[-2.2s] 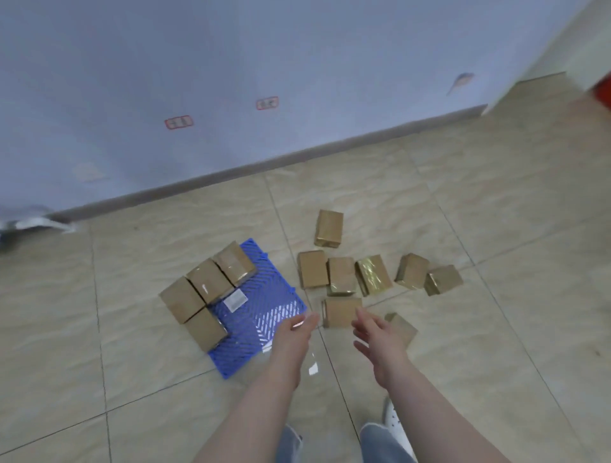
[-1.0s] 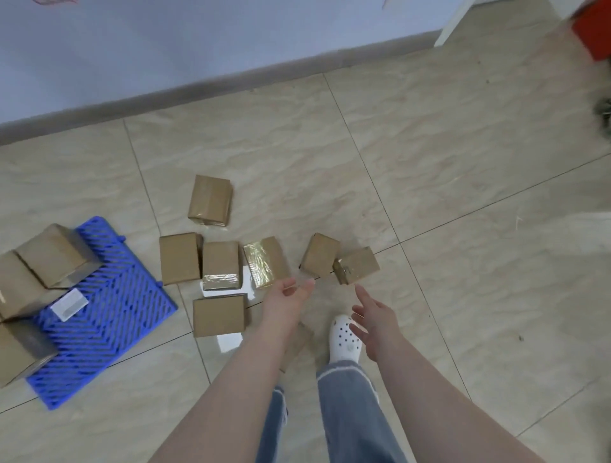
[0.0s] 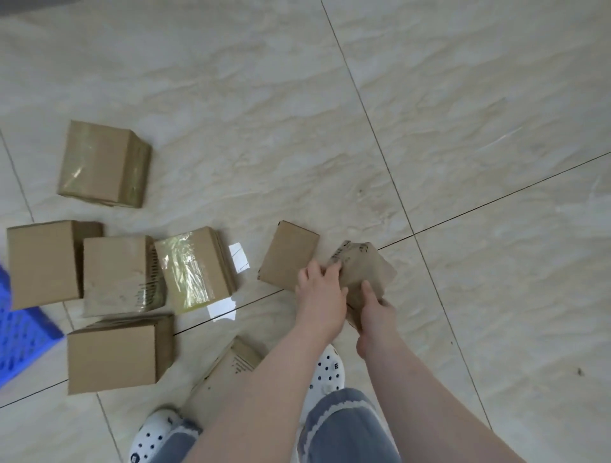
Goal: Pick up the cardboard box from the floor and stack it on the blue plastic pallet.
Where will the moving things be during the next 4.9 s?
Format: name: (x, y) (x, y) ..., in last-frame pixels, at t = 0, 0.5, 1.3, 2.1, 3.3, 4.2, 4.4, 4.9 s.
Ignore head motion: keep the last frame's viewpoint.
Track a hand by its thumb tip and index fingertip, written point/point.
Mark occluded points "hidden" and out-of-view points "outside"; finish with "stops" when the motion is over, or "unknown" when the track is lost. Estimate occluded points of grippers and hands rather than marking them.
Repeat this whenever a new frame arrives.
small cardboard box with clear tape: (363, 272) (161, 365) hidden outside outside outside stops
left hand: (344, 281)/(337, 257) (30, 418)/(40, 329) unknown
right hand: (362, 282)/(356, 290) (79, 455)/(185, 376) unknown

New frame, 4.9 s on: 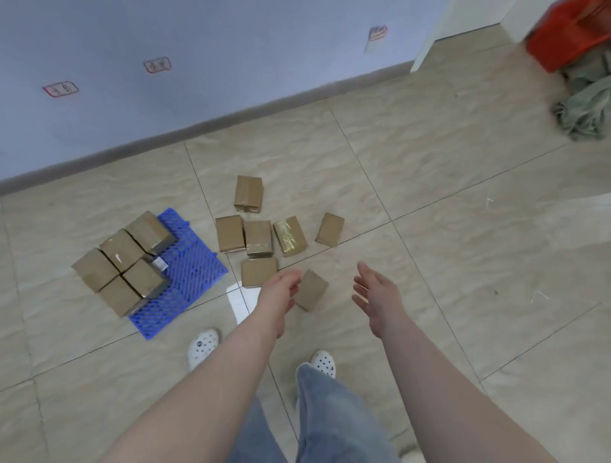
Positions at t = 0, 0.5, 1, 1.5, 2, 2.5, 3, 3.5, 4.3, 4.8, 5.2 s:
plain brown cardboard box: (329, 230) (329, 230) (329, 230) (329, 230) (331, 227) (347, 178) (333, 227) (221, 353) (106, 285) (140, 261) (165, 262)
left hand: (304, 274)/(303, 275) (335, 216)/(331, 224) (350, 177)/(344, 188) (340, 201)/(333, 216) (328, 222)/(322, 237) (351, 175)/(329, 184) (339, 230)/(330, 247) (220, 370)/(215, 379) (101, 295)/(109, 307) (138, 269)/(144, 274) (164, 267)/(172, 273)
right hand: (358, 263)/(359, 270) (379, 211)/(378, 221) (386, 161)/(386, 168) (345, 184)/(347, 181) (334, 218)/(334, 217) (352, 177)/(348, 177) (345, 223)/(329, 213) (232, 366)/(222, 339) (99, 289)/(112, 277) (136, 262)/(149, 253) (162, 262)/(170, 256)

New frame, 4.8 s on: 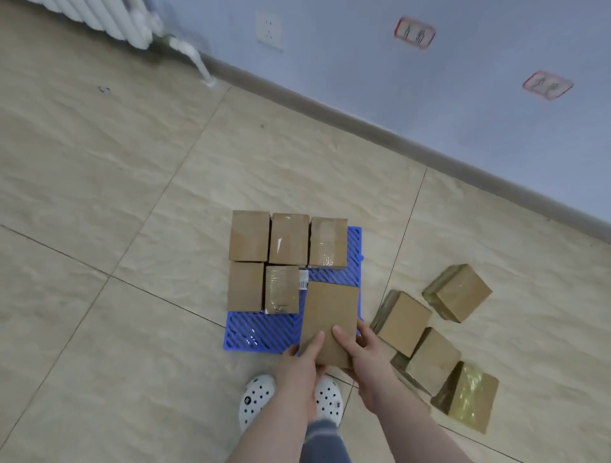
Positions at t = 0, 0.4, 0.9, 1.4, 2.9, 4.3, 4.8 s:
plain brown cardboard box: (329, 322) (320, 299) (317, 291) stops
left hand: (324, 338)/(317, 339) (318, 309)/(315, 317) (316, 301)/(314, 308) (323, 302)/(320, 318) unknown
right hand: (332, 332)/(344, 316) (322, 302)/(330, 296) (319, 295)/(326, 287) (343, 297)/(347, 299) unknown

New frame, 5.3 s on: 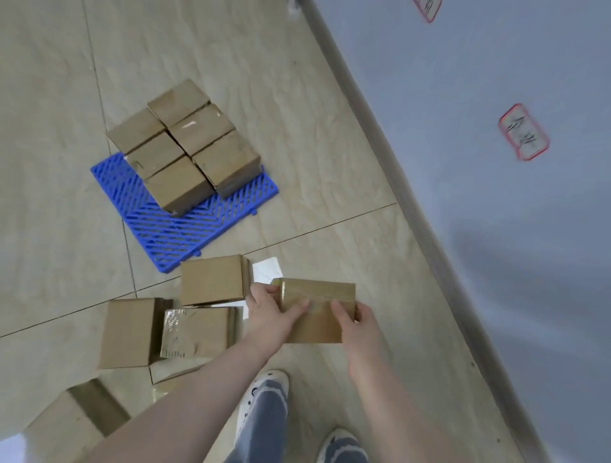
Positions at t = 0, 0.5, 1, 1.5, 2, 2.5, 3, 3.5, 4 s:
taped tan cardboard box: (316, 310) outside hidden hidden hidden hidden outside outside (146, 68)

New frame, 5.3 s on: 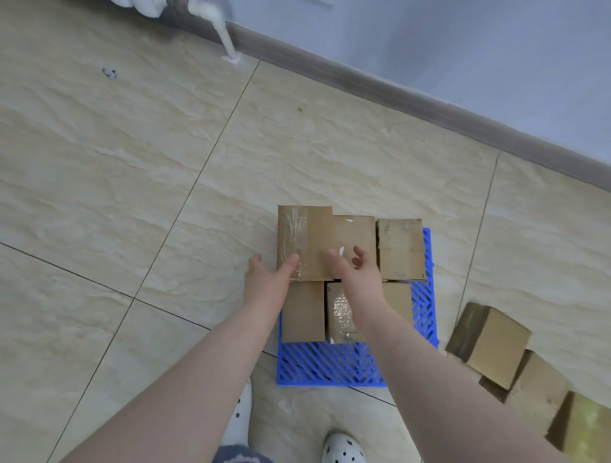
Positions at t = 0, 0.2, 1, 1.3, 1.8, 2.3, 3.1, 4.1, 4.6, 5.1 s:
pale cardboard box with printed mark: outside outside outside outside outside outside outside outside (419, 279) (368, 237)
left hand: (297, 251)/(259, 249) (298, 275)/(256, 271) unknown
right hand: (330, 249)/(355, 244) (363, 276)/(384, 268) unknown

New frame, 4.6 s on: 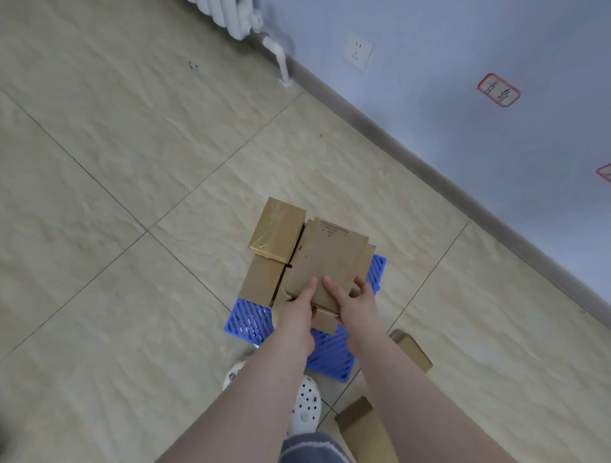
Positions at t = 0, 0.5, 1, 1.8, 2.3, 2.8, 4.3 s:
pale cardboard box with printed mark: (325, 264) (323, 240) (320, 242) stops
cardboard box with shiny yellow tape: (447, 457) (447, 457) (447, 457) (447, 457) (447, 457) (447, 457) outside
left hand: (319, 280)/(313, 289) (318, 249)/(313, 259) (313, 252)/(310, 261) (338, 295)/(330, 300) outside outside outside
right hand: (324, 280)/(348, 273) (321, 248)/(336, 246) (318, 251)/(327, 246) (373, 305)/(379, 304) outside outside outside

